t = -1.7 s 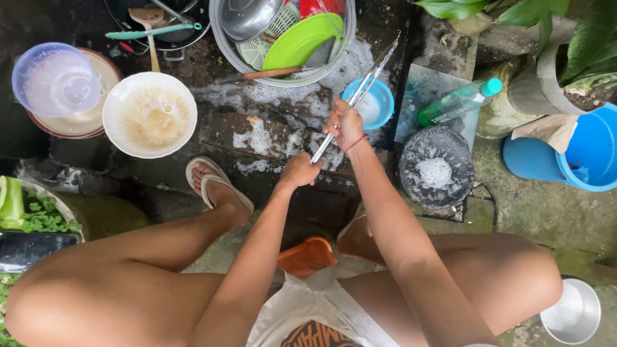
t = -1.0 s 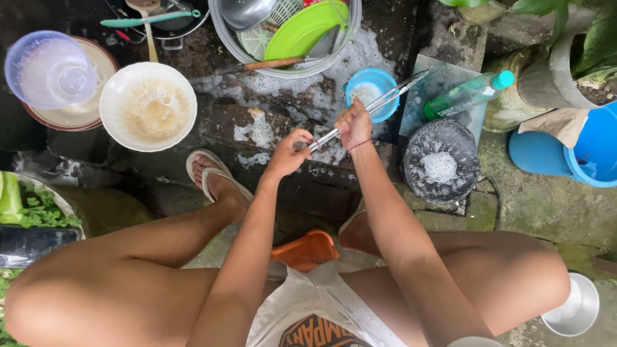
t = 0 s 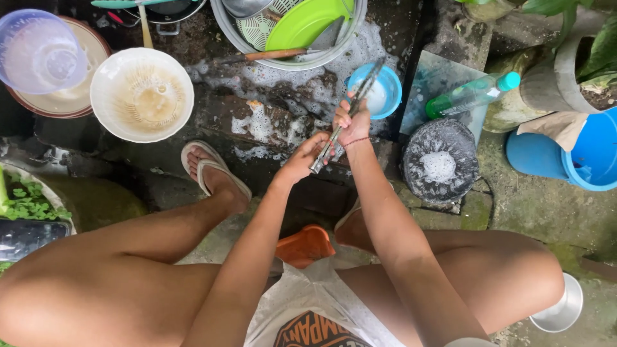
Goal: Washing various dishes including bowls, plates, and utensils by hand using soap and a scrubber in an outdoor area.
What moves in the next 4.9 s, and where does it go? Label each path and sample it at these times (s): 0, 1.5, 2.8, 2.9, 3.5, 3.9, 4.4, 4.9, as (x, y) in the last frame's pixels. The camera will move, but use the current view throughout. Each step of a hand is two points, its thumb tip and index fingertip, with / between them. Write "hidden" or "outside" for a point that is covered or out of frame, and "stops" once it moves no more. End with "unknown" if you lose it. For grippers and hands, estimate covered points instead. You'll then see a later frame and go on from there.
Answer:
metal tongs: (349, 114) (323, 112) (338, 127) (338, 136) (327, 150) (328, 161) (324, 149) (313, 124)
beige scrubbing cloth: (344, 116) (342, 53) (376, 72) (371, 75) (363, 102) (360, 97) (365, 86) (329, 105)
left hand: (327, 142)/(333, 143) (317, 122)/(322, 124) (347, 111)/(347, 110) (348, 117)/(352, 121) (336, 136)/(337, 138) (334, 133)/(338, 154) (322, 117)/(332, 142) (317, 114)/(315, 111)
right hand: (365, 98)/(350, 96) (345, 101)/(341, 96) (378, 68)/(375, 68) (355, 74)/(357, 82) (360, 94)/(356, 100) (359, 81)/(346, 95) (352, 70)/(366, 79) (318, 111)/(329, 106)

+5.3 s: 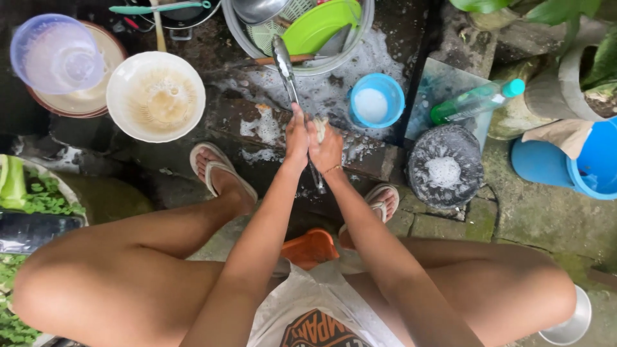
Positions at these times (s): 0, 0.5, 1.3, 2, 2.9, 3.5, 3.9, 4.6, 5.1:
metal tongs: (298, 112) (255, 86) (118, 97) (159, 82) (311, 95) (345, 87) (325, 86) (321, 89) (327, 87)
beige scrubbing cloth: (320, 127) (302, 107) (170, 107) (218, 115) (368, 125) (369, 108) stops
left hand: (302, 113)/(314, 117) (283, 109)/(292, 104) (142, 111)/(145, 98) (166, 100)/(187, 94) (314, 102)/(324, 119) (360, 99)/(360, 113) (340, 109)/(334, 120) (321, 107)/(332, 130) (321, 108)/(326, 123)
right hand: (309, 124)/(314, 132) (279, 113)/(296, 109) (155, 124)/(171, 102) (204, 128)/(214, 122) (362, 118)/(373, 122) (353, 140)/(345, 139) (324, 153)/(323, 149) (326, 142)/(325, 147) (320, 156)/(322, 152)

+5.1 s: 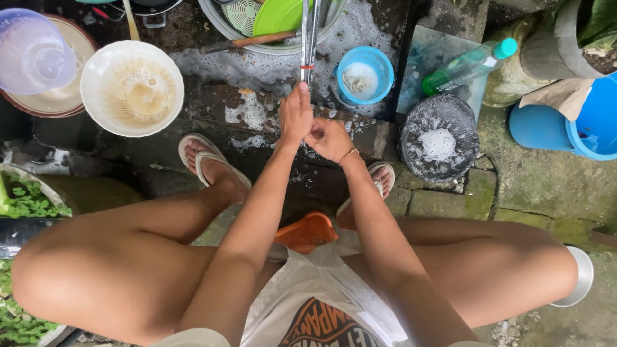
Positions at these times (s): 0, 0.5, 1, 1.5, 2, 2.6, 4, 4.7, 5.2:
metal tongs: (307, 63) (291, 66) (296, 71) (292, 69) (206, 70) (84, 88) (81, 71) stops
left hand: (301, 85)/(309, 102) (306, 84)/(303, 102) (309, 92)/(312, 112) (311, 92)/(310, 115) (224, 81)/(240, 90) (135, 95)/(131, 89) (265, 78)/(274, 74) (350, 77)/(353, 74) (352, 74)/(356, 73)
right hand: (306, 136)/(309, 132) (305, 131)/(302, 137) (305, 132)/(304, 138) (302, 134)/(296, 134) (256, 126)/(258, 123) (158, 111)/(148, 100) (308, 74)/(297, 80) (344, 81)/(348, 79) (342, 87)/(347, 86)

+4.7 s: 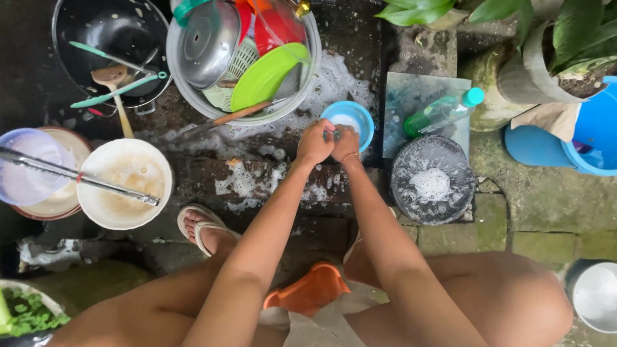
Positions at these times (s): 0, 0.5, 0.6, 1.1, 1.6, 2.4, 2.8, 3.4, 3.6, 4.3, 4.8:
beige scrubbing cloth: (339, 131) (336, 131) (336, 131) (333, 130) (333, 134) (321, 127) (292, 135) (308, 134) (316, 144) (323, 151) (295, 181)
metal skimmer with wooden handle: (251, 110) (251, 110) (251, 110) (251, 110) (251, 110) (251, 110) (253, 112) (283, 122) (290, 158) (299, 177) (302, 166)
left hand: (330, 133)/(332, 130) (332, 128)/(337, 126) (332, 127)/(336, 125) (282, 112)/(271, 100) (276, 112)/(269, 106) (271, 128)/(258, 113) (255, 126)/(247, 110) (283, 142)/(282, 129) (294, 179)/(295, 158) (306, 178)/(306, 194) (300, 184)/(306, 191)
right hand: (327, 132)/(332, 129) (328, 136)/(333, 133) (329, 136)/(335, 133) (322, 139)/(330, 133) (323, 137)/(327, 134) (317, 127)/(321, 123) (297, 131)/(300, 131) (313, 120)/(318, 113) (315, 131)/(317, 120) (319, 134)/(321, 131) (286, 176)/(292, 179)

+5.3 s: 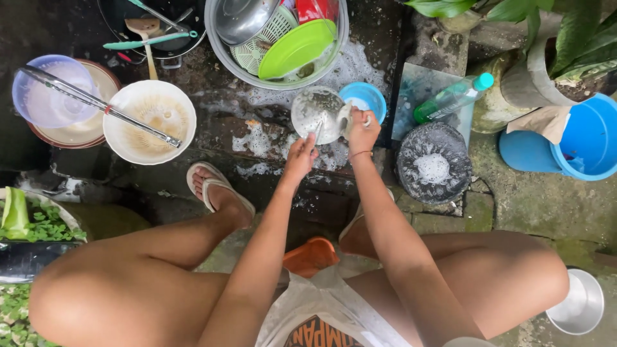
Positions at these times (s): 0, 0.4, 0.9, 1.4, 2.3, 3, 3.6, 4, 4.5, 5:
beige scrubbing cloth: (349, 118) (338, 108) (337, 114) hidden hidden hidden (367, 118) (318, 139) (311, 149) (313, 136)
metal skimmer with wooden handle: (314, 133) (319, 135) (316, 133) (318, 144) (320, 137) (319, 135) (300, 135) (307, 115) (284, 108) (274, 121)
left hand: (313, 134)/(313, 154) (326, 140)/(324, 161) (318, 134)/(314, 156) (309, 128)/(315, 164) (310, 124)/(308, 157) (310, 122)/(307, 155) (298, 131)/(310, 138) (305, 118)/(319, 121) (270, 107)/(278, 99) (262, 121)/(289, 131)
right hand: (359, 111)/(363, 124) (322, 103)/(335, 118) (346, 100)/(359, 114) (363, 111)/(347, 102) (344, 107)/(332, 108) (330, 101)/(322, 112) (376, 105)/(369, 110) (341, 113)/(334, 118) (308, 137)/(309, 145) (308, 131)/(309, 134)

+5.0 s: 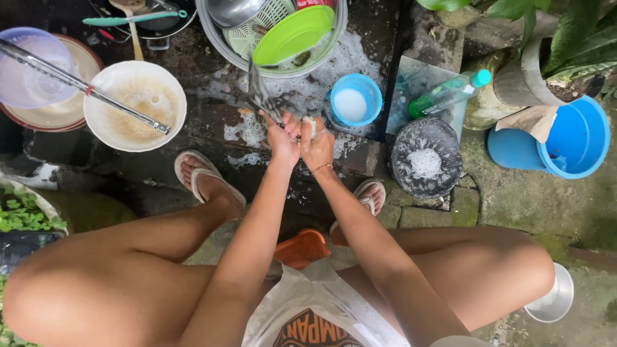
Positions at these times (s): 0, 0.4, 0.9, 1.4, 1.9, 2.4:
beige scrubbing cloth: (309, 128) (308, 144) (326, 139) (346, 99) (336, 114) (336, 114)
metal skimmer with wooden handle: (271, 111) (266, 121) (267, 121) (277, 119) (197, 98) (178, 111)
left hand: (258, 111)/(286, 122) (257, 107)/(272, 126) (252, 105)/(273, 125) (256, 102)/(276, 112) (195, 98)/(199, 96) (207, 126)/(210, 123)
right hand: (306, 122)/(307, 125) (309, 129)/(312, 137) (339, 111)/(343, 113) (347, 104)/(342, 102) (239, 124)/(238, 114) (217, 123)/(215, 111)

